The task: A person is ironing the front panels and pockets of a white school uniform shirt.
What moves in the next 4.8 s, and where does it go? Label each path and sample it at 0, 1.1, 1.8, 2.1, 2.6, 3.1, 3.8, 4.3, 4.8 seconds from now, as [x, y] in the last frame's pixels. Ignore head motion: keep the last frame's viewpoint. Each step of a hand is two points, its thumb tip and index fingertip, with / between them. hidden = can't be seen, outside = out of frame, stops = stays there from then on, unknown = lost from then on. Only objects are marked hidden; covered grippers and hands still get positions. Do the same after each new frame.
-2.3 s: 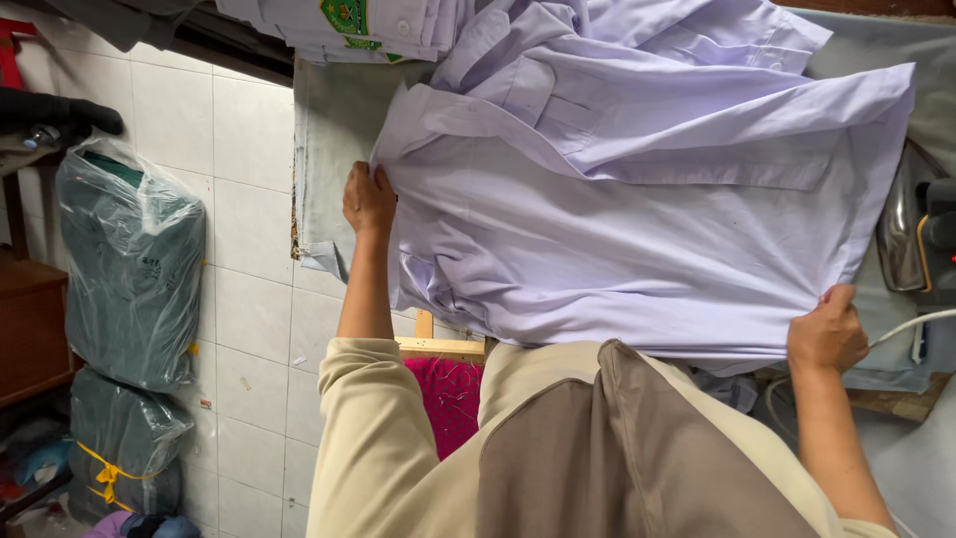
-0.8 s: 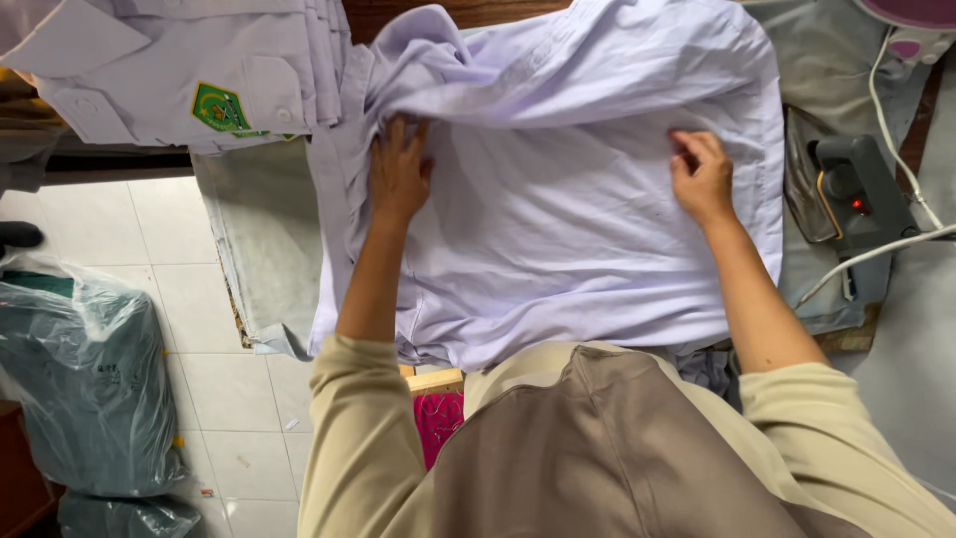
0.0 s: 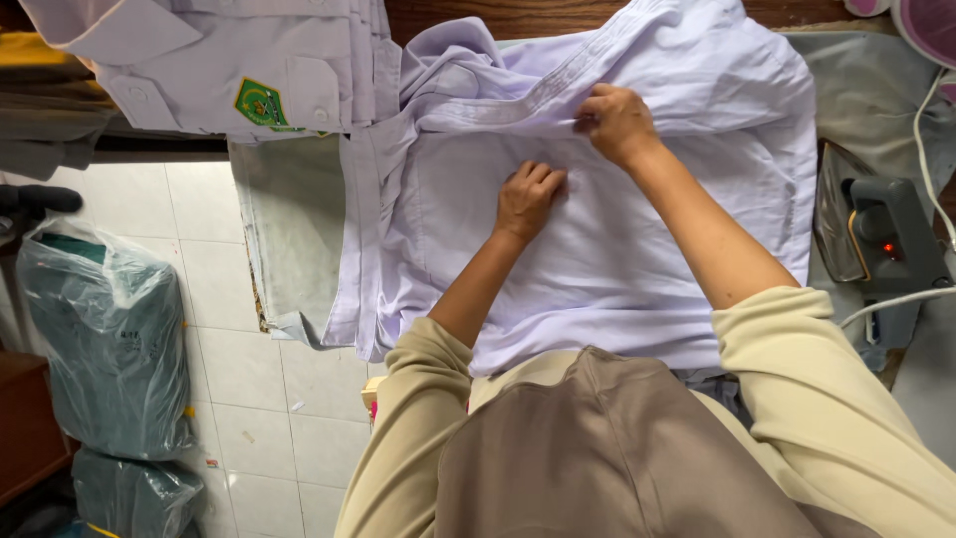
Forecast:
left hand: [568, 185]/[561, 186] [409, 448]/[372, 438] [508, 165]/[512, 112] [502, 93]/[508, 53] [512, 73]/[505, 64] [479, 57]/[482, 56] [509, 133]/[525, 62] [556, 188]/[596, 159] [501, 228]/[485, 186]
right hand: [572, 129]/[571, 123] [700, 364]/[697, 377] [575, 70]/[577, 60] [689, 228]/[653, 229] [749, 142]/[790, 113] [749, 65]/[764, 45] [832, 23]/[830, 37] [736, 136]/[772, 103] [687, 260]/[737, 228]

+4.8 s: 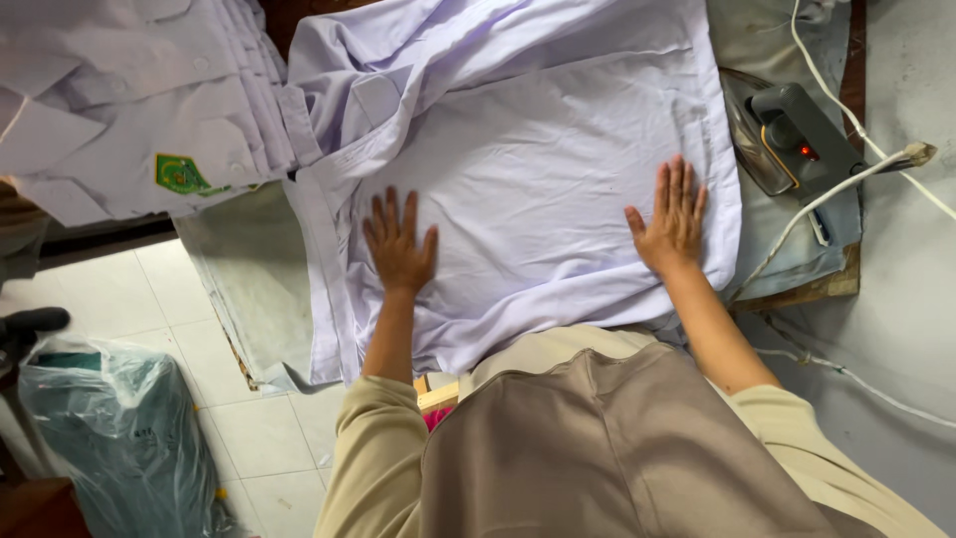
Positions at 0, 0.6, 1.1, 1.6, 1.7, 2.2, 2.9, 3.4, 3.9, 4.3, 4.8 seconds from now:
white school uniform shirt: [515, 179] [513, 169] [524, 183] [525, 180] [526, 182] [524, 181] [527, 175] [513, 171] [519, 165] [525, 160] [496, 167]
dark grey electric iron: [789, 138] [808, 109] [668, 178] [675, 103] [661, 119] [625, 119] [546, 118] [476, 133] [440, 126] [403, 149] [360, 180]
left hand: [443, 231]/[417, 195] [435, 257]/[371, 215] [460, 221]/[409, 144] [450, 219]/[408, 156] [451, 220]/[407, 167] [452, 224]/[405, 177] [452, 224]/[405, 175] [366, 174]/[366, 142] [347, 227]/[283, 210] [331, 230]/[323, 232] [274, 252]/[273, 244]
right hand: [627, 215]/[664, 173] [807, 69]/[853, 81] [631, 186]/[684, 185] [645, 144]/[693, 119] [634, 149]/[687, 133] [598, 158]/[635, 128] [521, 160]/[553, 127] [456, 174]/[482, 138] [404, 146]/[432, 120] [371, 173]/[395, 147] [346, 212]/[356, 179]

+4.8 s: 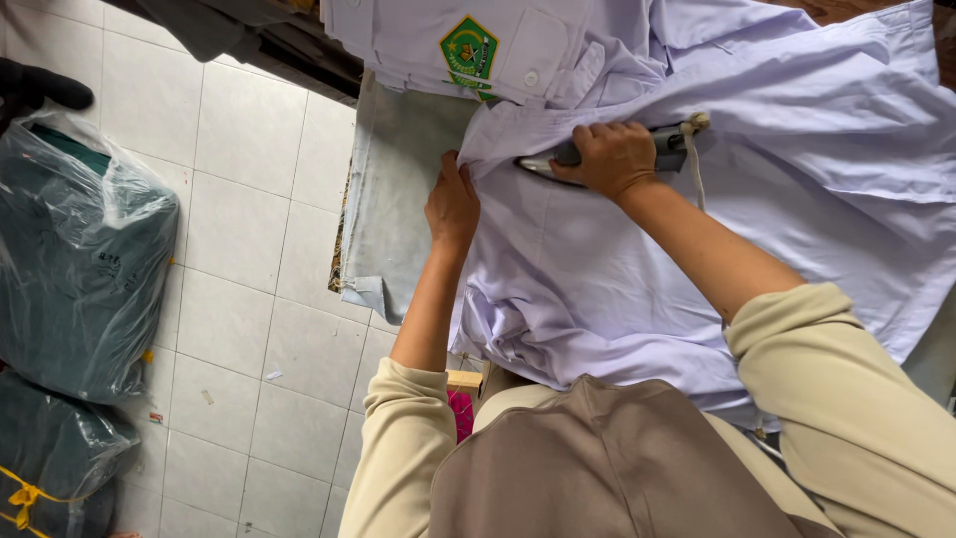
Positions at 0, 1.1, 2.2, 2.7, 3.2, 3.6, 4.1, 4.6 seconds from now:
white school uniform shirt: [687, 206] [656, 213] [640, 211] [647, 228] [664, 219] [663, 216] [668, 209] [675, 217]
dark grey electric iron: [600, 155] [564, 158] [517, 215] [598, 216] [539, 228] [583, 274] [541, 234] [613, 198]
left hand: [463, 176]/[458, 166] [470, 217]/[457, 210] [449, 284]/[452, 283] [455, 285]/[453, 280] [457, 281]/[462, 268] [444, 281]/[451, 289] [448, 272]/[441, 279] [471, 212]/[458, 216]
right hand: [550, 176]/[586, 152] [507, 164]/[549, 145] [495, 260]/[509, 235] [560, 236]/[603, 218] [494, 247]/[534, 231] [543, 296]/[577, 287] [500, 254]/[533, 238] [564, 200]/[612, 195]

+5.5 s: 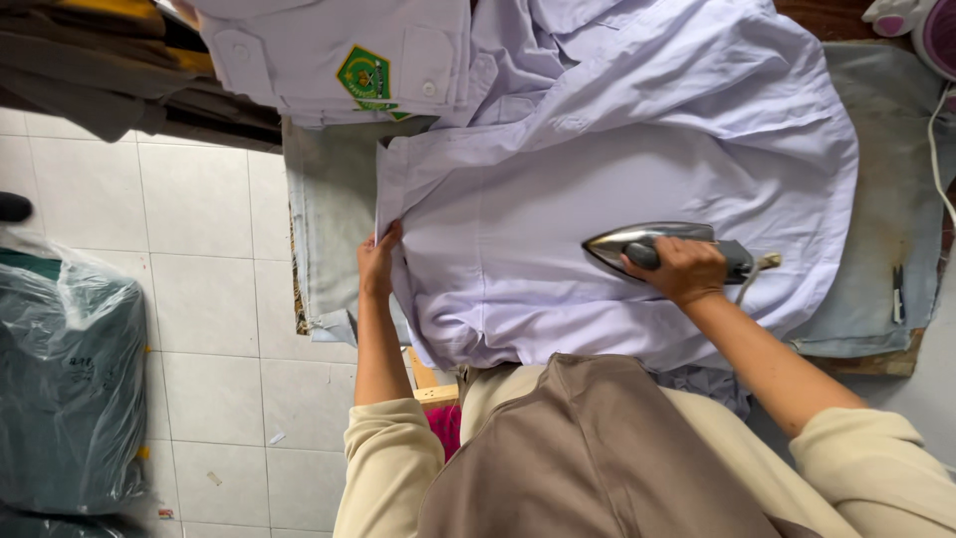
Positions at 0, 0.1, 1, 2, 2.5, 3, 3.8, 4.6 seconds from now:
white school uniform shirt: [615, 194] [614, 193] [606, 201] [616, 189] [637, 189] [629, 190] stops
dark grey electric iron: [665, 254] [680, 251] [771, 244] [797, 249] [844, 150] [808, 156] [746, 232] [781, 235]
left hand: [401, 229]/[398, 239] [399, 231]/[397, 241] [396, 229]/[387, 242] [590, 187]/[589, 141] [619, 186]/[642, 89] [597, 215]/[583, 162] [545, 234]/[544, 213] [535, 235]/[539, 213]
right hand: [624, 274]/[666, 266] [638, 266]/[683, 258] [728, 250]/[777, 252] [756, 275]/[793, 268] [799, 152]/[853, 159] [756, 189]/[802, 171] [699, 251]/[744, 244] [737, 253]/[783, 247]

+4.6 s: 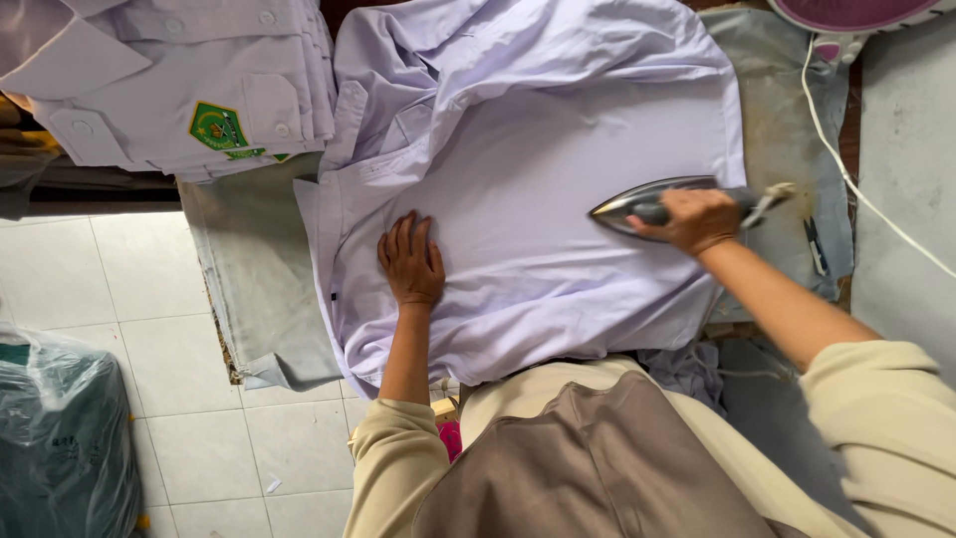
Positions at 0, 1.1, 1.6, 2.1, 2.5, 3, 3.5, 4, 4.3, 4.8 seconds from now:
dark grey electric iron: [669, 209] [735, 208] [574, 262] [608, 249] [457, 240] [450, 275] [396, 274] [391, 298] [419, 302] [421, 285]
left hand: [432, 249]/[430, 227] [433, 247]/[427, 227] [433, 246]/[426, 225] [474, 353]/[476, 341] [454, 349]/[450, 336] [329, 324]/[333, 326] [312, 315]/[313, 310] [260, 339]/[260, 328] [248, 326]/[247, 314] [292, 302]/[262, 289]
right hand: [632, 233]/[674, 220] [694, 212]/[747, 209] [537, 296]/[567, 279] [572, 275]/[610, 264] [420, 270]/[449, 251] [408, 305]/[442, 286] [352, 312]/[376, 284] [366, 340]/[371, 318] [397, 350]/[408, 323] [390, 328]/[401, 300]

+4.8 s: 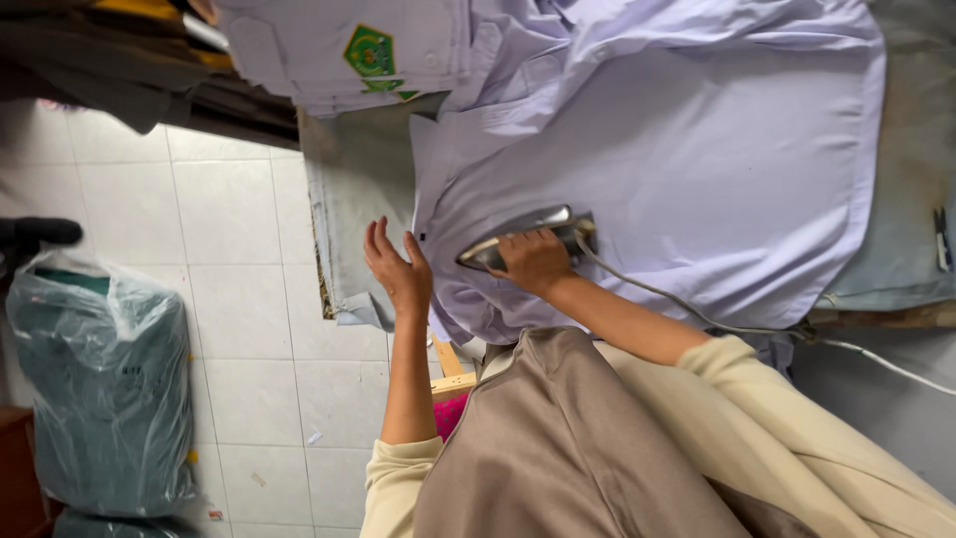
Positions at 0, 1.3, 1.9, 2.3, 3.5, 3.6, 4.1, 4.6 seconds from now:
white school uniform shirt: [642, 157] [642, 157] [642, 157] [642, 157] [644, 162] [640, 156] [671, 107] [671, 113]
dark grey electric iron: [526, 242] [841, 190] [799, 116] [774, 71] outside stops
left hand: [408, 243]/[384, 227] [530, 240]/[523, 205] [540, 251]/[535, 216] [528, 250]/[530, 221] [472, 204]/[462, 205] [469, 196]/[457, 194] outside/[418, 6] [484, 104]/[447, 68]
right hand: [493, 281]/[509, 253] [763, 215]/[814, 221] [703, 165]/[748, 152] [684, 123]/[730, 100] [807, 143]/[884, 108] [803, 130]/[871, 108] outside [863, 73]/[912, 39]

